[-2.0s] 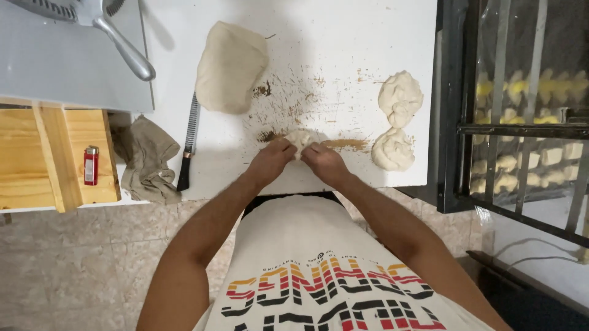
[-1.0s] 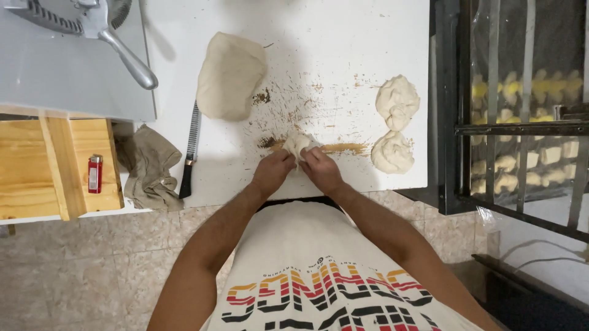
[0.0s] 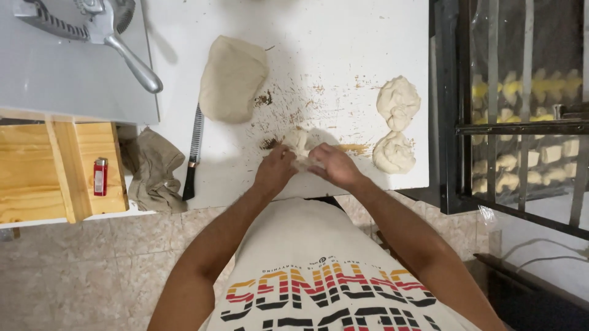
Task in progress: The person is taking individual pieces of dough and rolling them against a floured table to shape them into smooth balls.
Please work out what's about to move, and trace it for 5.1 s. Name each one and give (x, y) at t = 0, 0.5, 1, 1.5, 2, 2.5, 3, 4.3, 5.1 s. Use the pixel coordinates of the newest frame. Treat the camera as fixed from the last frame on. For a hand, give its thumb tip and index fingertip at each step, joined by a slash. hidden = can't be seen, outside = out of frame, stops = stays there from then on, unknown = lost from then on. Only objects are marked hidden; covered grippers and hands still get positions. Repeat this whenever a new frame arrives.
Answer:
left hand: (295, 171)/(292, 158) (296, 152)/(290, 128) (300, 163)/(296, 162) (295, 152)/(296, 151) (283, 164)/(282, 157) (292, 157)/(291, 157) (297, 154)/(293, 146) (298, 150)/(297, 155) (296, 149)/(296, 148)
right hand: (309, 170)/(310, 158) (300, 160)/(297, 126) (304, 165)/(307, 164) (302, 153)/(302, 152) (313, 162)/(314, 154) (303, 154)/(304, 151) (304, 156)/(305, 145) (305, 151)/(306, 153) (307, 151)/(307, 149)

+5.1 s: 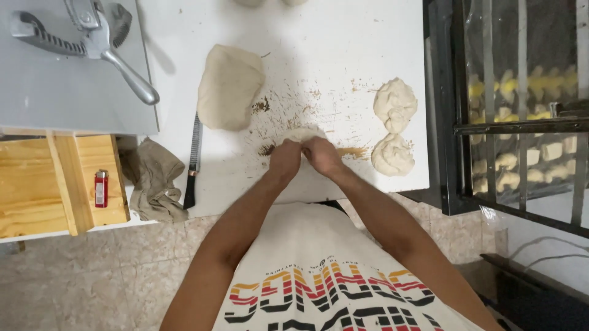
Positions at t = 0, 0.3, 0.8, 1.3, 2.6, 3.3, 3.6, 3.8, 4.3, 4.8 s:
smooth pale dough ball: (301, 139) (304, 147) (302, 146) (299, 146) (300, 146) (321, 142) (304, 157) (302, 154) (302, 165) (303, 158)
left hand: (295, 150)/(295, 149) (294, 152)/(292, 143) (295, 148)/(293, 134) (294, 141)/(292, 143) (288, 135)/(283, 139) (280, 143)/(284, 144) (270, 148)/(274, 150) (286, 151)/(291, 157) (289, 151)/(297, 163) (272, 148)/(285, 167)
right hand: (306, 152)/(306, 150) (313, 154)/(316, 140) (311, 150)/(308, 135) (302, 143)/(302, 139) (337, 150)/(335, 146) (318, 138)/(328, 134) (335, 129)/(332, 127) (317, 135)/(310, 142) (305, 132)/(299, 136) (326, 134)/(312, 143)

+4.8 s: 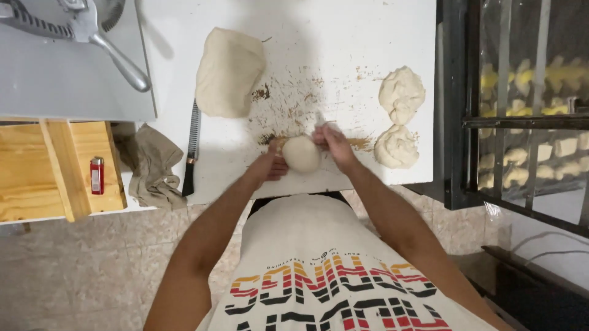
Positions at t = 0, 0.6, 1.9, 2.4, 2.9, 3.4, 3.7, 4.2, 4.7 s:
smooth pale dough ball: (301, 154) (300, 159) (297, 166) (300, 162) (300, 164) (295, 162) (296, 155) (293, 160) (293, 159)
left hand: (269, 144)/(283, 163) (262, 143)/(281, 155) (273, 146)/(292, 160) (265, 154)/(282, 168) (263, 154)/(279, 163) (265, 147)/(286, 158) (248, 151)/(270, 159) (254, 144)/(280, 152) (259, 146)/(282, 161)
right hand: (324, 130)/(310, 139) (326, 135)/(308, 141) (334, 127)/(303, 133) (341, 118)/(319, 126) (332, 138)/(313, 146) (310, 136)/(295, 140) (329, 134)/(312, 140) (310, 129)/(292, 137) (320, 123)/(299, 130)

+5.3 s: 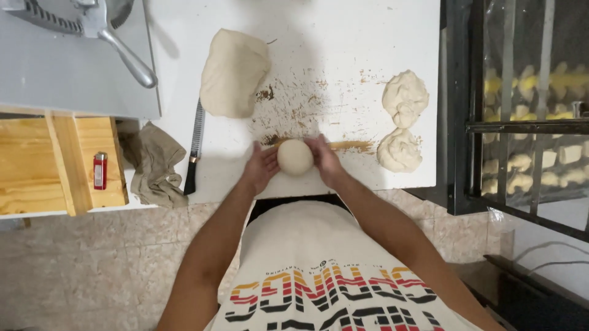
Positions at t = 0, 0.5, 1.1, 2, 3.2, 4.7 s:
smooth pale dough ball: (294, 156) (295, 166) (295, 163) (298, 162) (307, 157) outside
left hand: (253, 143)/(275, 151) (270, 146)/(287, 156) (261, 148)/(275, 157) (275, 144)/(291, 154) (299, 143)/(297, 151) (287, 143)/(273, 117)
right hand: (324, 132)/(304, 138) (321, 129)/(295, 135) (333, 135)/(311, 138) (323, 131)/(302, 135) (316, 133)/(307, 135) (410, 62)/(416, 66)

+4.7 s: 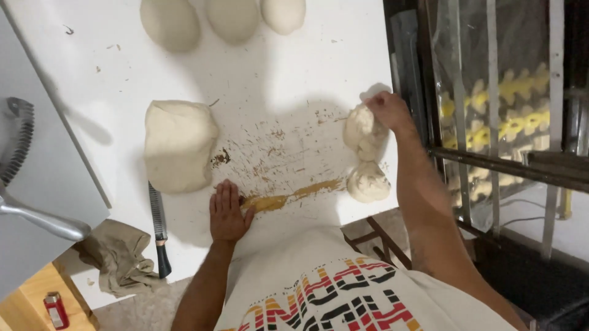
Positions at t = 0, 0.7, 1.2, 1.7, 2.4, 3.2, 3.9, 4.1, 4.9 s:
lumpy pale dough piece: (365, 131) (297, 190) (276, 202) (277, 193) (281, 191) (276, 186) (277, 192) (281, 197) (278, 181)
left hand: (255, 207)/(234, 186) (252, 214)/(256, 197) (260, 227)/(251, 218) (275, 214)/(273, 212) (278, 197)/(261, 183) (269, 208)/(267, 204) (273, 217)/(271, 216) (260, 209)/(256, 199) (274, 214)/(276, 205)
right hand: (366, 103)/(372, 101) (306, 200)/(303, 184) (282, 214)/(292, 196) (289, 216)/(289, 213) (282, 179)/(286, 168) (280, 201)/(281, 202) (282, 214)/(280, 212) (296, 200)/(294, 189) (282, 205)/(282, 203)

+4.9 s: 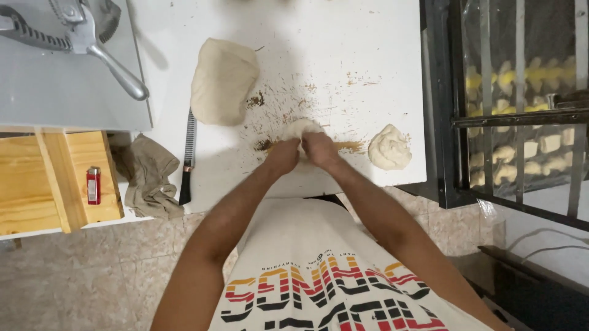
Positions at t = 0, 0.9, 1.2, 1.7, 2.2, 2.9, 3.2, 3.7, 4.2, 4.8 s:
left hand: (296, 158)/(298, 151) (289, 138)/(288, 135) (291, 160)/(288, 158) (294, 127)/(290, 123) (299, 144)/(295, 137) (303, 146)/(302, 142) (293, 139)/(287, 126) (300, 141)/(300, 143) (295, 139)/(287, 121) (300, 159)/(303, 149)
right hand: (305, 151)/(305, 149) (314, 144)/(315, 141) (312, 173)/(315, 167) (303, 130)/(307, 123) (310, 143)/(307, 137) (309, 147)/(310, 141) (319, 138)/(322, 124) (309, 140)/(309, 138) (320, 137)/(323, 128) (308, 160)/(308, 151)

